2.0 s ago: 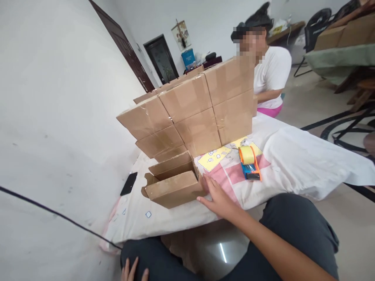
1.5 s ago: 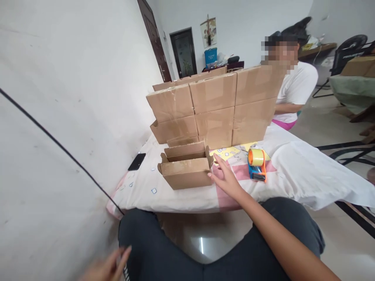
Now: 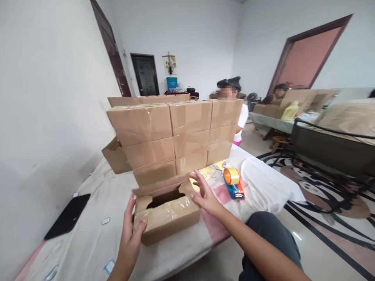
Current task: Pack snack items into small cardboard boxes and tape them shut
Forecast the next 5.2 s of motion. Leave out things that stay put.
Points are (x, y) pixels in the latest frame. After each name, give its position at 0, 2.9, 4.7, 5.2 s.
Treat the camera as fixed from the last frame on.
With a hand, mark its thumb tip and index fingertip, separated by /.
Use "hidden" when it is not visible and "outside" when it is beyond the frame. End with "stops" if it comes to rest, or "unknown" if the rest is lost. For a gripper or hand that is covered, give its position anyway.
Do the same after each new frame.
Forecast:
orange and blue tape dispenser: (233, 183) (241, 174) outside (311, 266)
left hand: (142, 216)/(131, 199) (247, 217)/(252, 233) unknown
right hand: (191, 195)/(195, 171) (262, 162)/(249, 174) (288, 243)/(288, 269) (320, 225)/(331, 259)

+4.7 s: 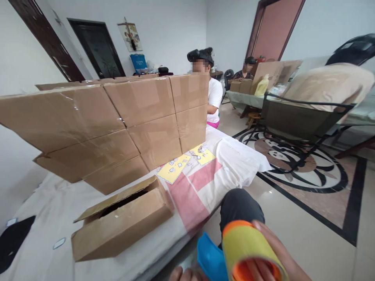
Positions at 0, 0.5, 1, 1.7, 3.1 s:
orange and blue tape dispenser: (240, 254) (269, 232) (233, 205) (200, 180) (200, 180)
strip of clear tape: hidden hidden (146, 262) (136, 256) (109, 249)
right hand: (248, 222)/(248, 245) (277, 198)/(284, 228) unknown

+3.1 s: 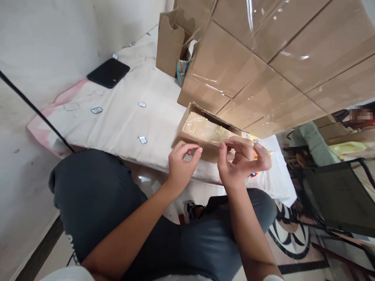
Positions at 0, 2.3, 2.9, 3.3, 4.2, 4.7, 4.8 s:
small cardboard box: (208, 134) (206, 133) (207, 135) (211, 135) (216, 143) (215, 141) (217, 140)
strip of clear tape: (211, 149) (217, 140) (217, 141) (220, 137) (234, 135) (225, 128) (223, 125)
left hand: (200, 148)/(200, 149) (203, 157)/(210, 146) (202, 157)/(211, 147) (197, 149)/(200, 134) (211, 135)/(220, 109) (201, 134)/(207, 129) (201, 135)/(207, 130)

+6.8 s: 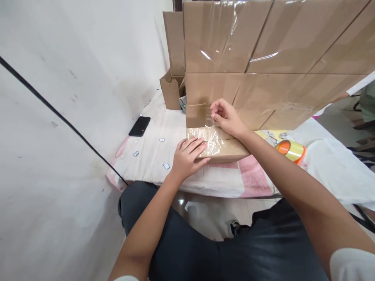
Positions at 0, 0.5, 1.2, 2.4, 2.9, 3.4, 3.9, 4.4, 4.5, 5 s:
small cardboard box: (217, 146) (217, 144) (218, 146) (231, 147) (236, 143) (231, 144) stops
strip of clear tape: (206, 131) (209, 135) (209, 137) (221, 138) (227, 136) (222, 138) stops
small blue-edged white label: hidden hidden hidden hidden hidden (324, 133) (261, 157) (258, 155) (257, 155) (255, 154)
left hand: (209, 158)/(208, 145) (210, 157)/(209, 144) (207, 155)/(210, 141) (212, 157)/(223, 146) (218, 152)/(229, 141) (212, 153)/(221, 142) (212, 154)/(221, 144) stops
right hand: (209, 116)/(213, 110) (208, 119)/(207, 114) (208, 129)/(219, 135) (297, 143)/(288, 139) (292, 139)/(285, 139) (322, 132)/(321, 133) (263, 154)/(260, 162) (260, 152)/(257, 156) (259, 151)/(256, 157) (256, 151)/(252, 155)

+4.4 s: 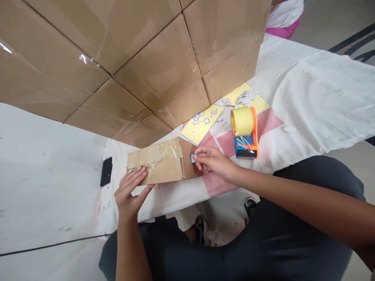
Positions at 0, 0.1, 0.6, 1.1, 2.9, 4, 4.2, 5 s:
small cardboard box: (163, 162) (163, 161) (163, 161) (161, 171) (154, 176) (145, 183) (144, 183) (142, 189)
strip of clear tape: (154, 160) (154, 160) (154, 161) (153, 167) (149, 171) (140, 180) (139, 180) (137, 186)
small blue-edged white label: (193, 158) (193, 158) (192, 158) (189, 172) (200, 185) (225, 100) (198, 113) hidden
left hand: (153, 182)/(146, 173) (153, 182)/(147, 173) (153, 182)/(147, 173) (180, 192)/(160, 178) (186, 190)/(157, 188) (184, 197)/(154, 199) (182, 199)/(153, 200) (177, 209)/(152, 207)
right hand: (190, 157)/(196, 158) (191, 155)/(196, 159) (188, 156)/(194, 157) (187, 170)/(190, 159) (203, 187)/(200, 186) (224, 100)/(217, 90) (197, 109)/(201, 103) (207, 116)/(203, 115)

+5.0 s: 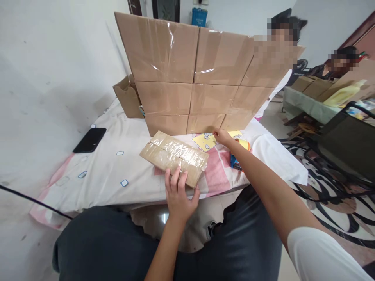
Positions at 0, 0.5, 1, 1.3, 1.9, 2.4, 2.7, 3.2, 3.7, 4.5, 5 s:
small cardboard box: (175, 158) (175, 159) (175, 158) (175, 158) (173, 159) (174, 160) (174, 160) (174, 159) (175, 162) (179, 160) (182, 155)
strip of clear tape: (171, 155) (171, 154) (171, 154) (171, 154) (170, 154) (171, 154) (171, 154) (171, 155) (171, 157) (176, 156) (179, 152)
small blue-edged white label: hidden hidden hidden hidden hidden hidden hidden (221, 137) (216, 154) (201, 176) (202, 172)
left hand: (194, 185)/(187, 171) (193, 186)/(185, 173) (193, 186)/(186, 174) (193, 187)/(185, 174) (193, 185)/(185, 174) (193, 185)/(185, 174) (193, 185)/(185, 175) (193, 185)/(185, 174) (193, 186)/(186, 174) (199, 183)/(187, 173) (201, 175)/(190, 168)
right hand: (217, 136)/(213, 135) (210, 134)/(207, 134) (208, 137)/(206, 136) (210, 133)/(210, 135) (210, 135)/(210, 134) (207, 136)/(208, 134) (214, 133)/(213, 135) (220, 138)/(219, 138) (214, 154)/(214, 155) (202, 175)/(202, 176) (202, 172)/(202, 174)

